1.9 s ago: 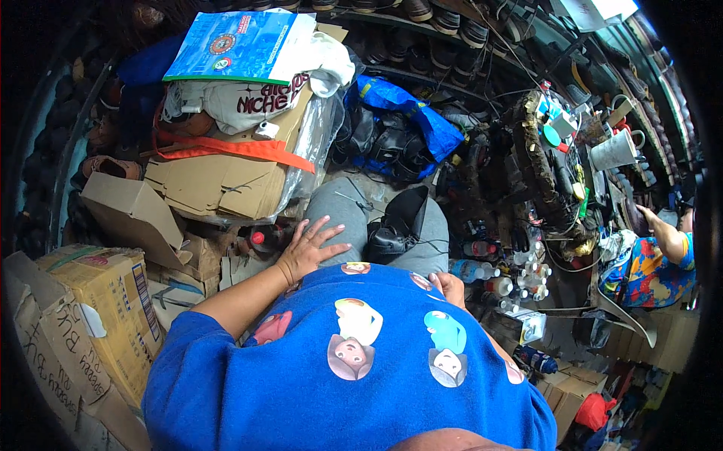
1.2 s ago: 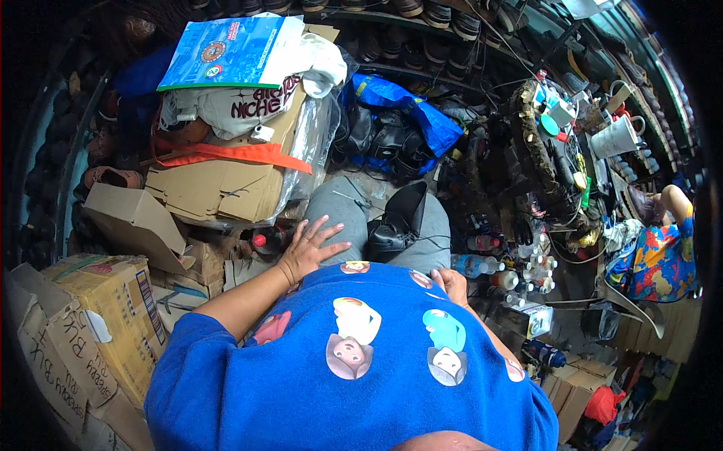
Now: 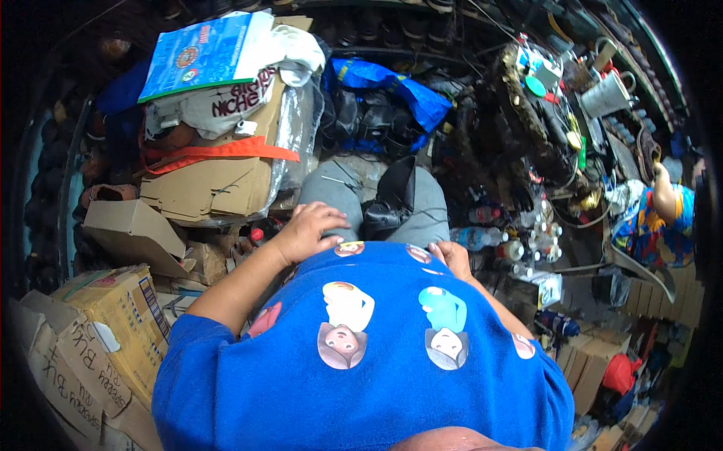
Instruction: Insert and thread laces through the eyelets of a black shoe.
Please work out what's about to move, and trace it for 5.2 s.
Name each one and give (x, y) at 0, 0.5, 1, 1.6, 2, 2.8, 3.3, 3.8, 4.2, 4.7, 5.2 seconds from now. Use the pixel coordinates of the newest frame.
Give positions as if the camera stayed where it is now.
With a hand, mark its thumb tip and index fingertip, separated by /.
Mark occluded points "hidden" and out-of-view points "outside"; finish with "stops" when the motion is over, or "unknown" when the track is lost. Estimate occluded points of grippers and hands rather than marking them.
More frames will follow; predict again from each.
left hand: (338, 244)/(347, 230) (390, 269)/(398, 262) (384, 268)/(398, 260) (398, 275)/(422, 262) (325, 243)/(324, 246) (333, 234)/(318, 248) (331, 234)/(316, 247) (332, 232)/(317, 247) (332, 233)/(317, 246) stops

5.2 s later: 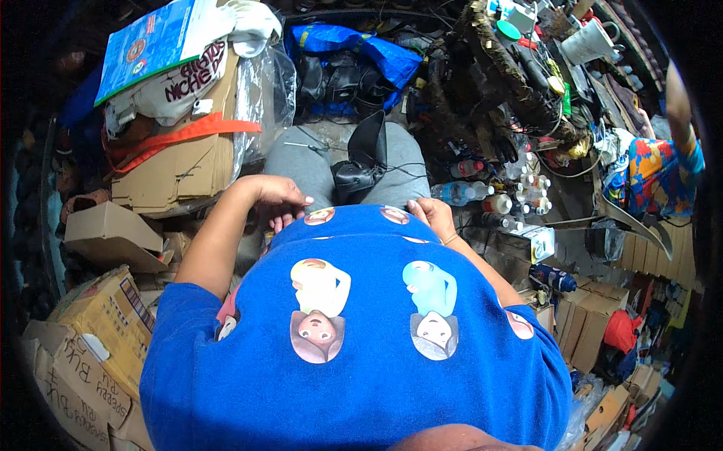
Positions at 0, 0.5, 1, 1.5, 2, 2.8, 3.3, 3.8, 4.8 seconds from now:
black leather shoe: (361, 161) (361, 161) (361, 161) (361, 161) (372, 154) (383, 161) (378, 169) (369, 168) (377, 168)
thin black lace: (395, 169) (395, 169) (395, 169) (395, 169) (393, 175) (389, 184) (379, 175) (363, 177) (246, 163)
left hand: (311, 202)/(296, 220) (322, 202)/(307, 215) (322, 430)/(397, 421) (333, 367)/(374, 354) (358, 195)/(357, 173) (373, 195)/(372, 178) (370, 171)/(371, 164) (314, 179)/(322, 157) (151, 101)/(163, 111)
right hand: (408, 205)/(416, 216) (412, 204)/(424, 216) (411, 204)/(423, 216) (411, 206)/(419, 214) (380, 148)/(385, 126) (391, 171)/(406, 151) (388, 173)/(400, 163) (384, 164)/(402, 164) (399, 160)/(412, 163)

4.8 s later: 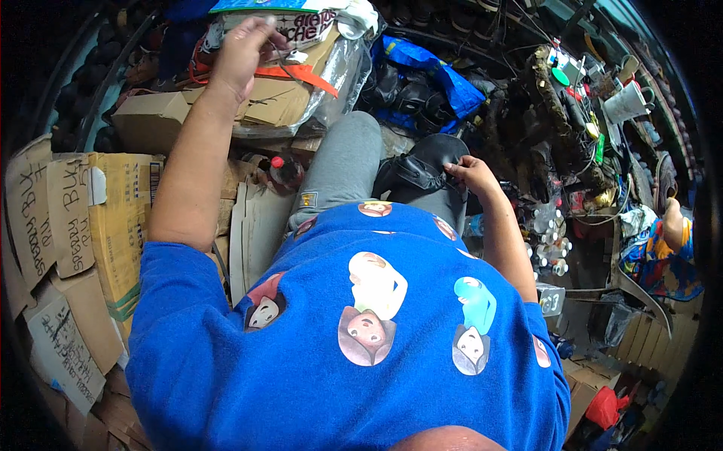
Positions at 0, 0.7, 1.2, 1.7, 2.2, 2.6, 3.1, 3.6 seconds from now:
black leather shoe: (421, 169) (416, 161) (434, 161) (427, 162) (417, 183) (415, 181) (412, 168) (414, 170)
thin black lace: (322, 104) (387, 148) (426, 178) (429, 175) (440, 181) (455, 192) (439, 178) (435, 176)
right hand: (443, 166)/(454, 173) (441, 155)/(451, 160) (446, 163)/(458, 172) (433, 161)/(443, 162) (440, 182)/(451, 183) (465, 198)/(478, 205) (458, 190)/(451, 178) (452, 185)/(446, 175)

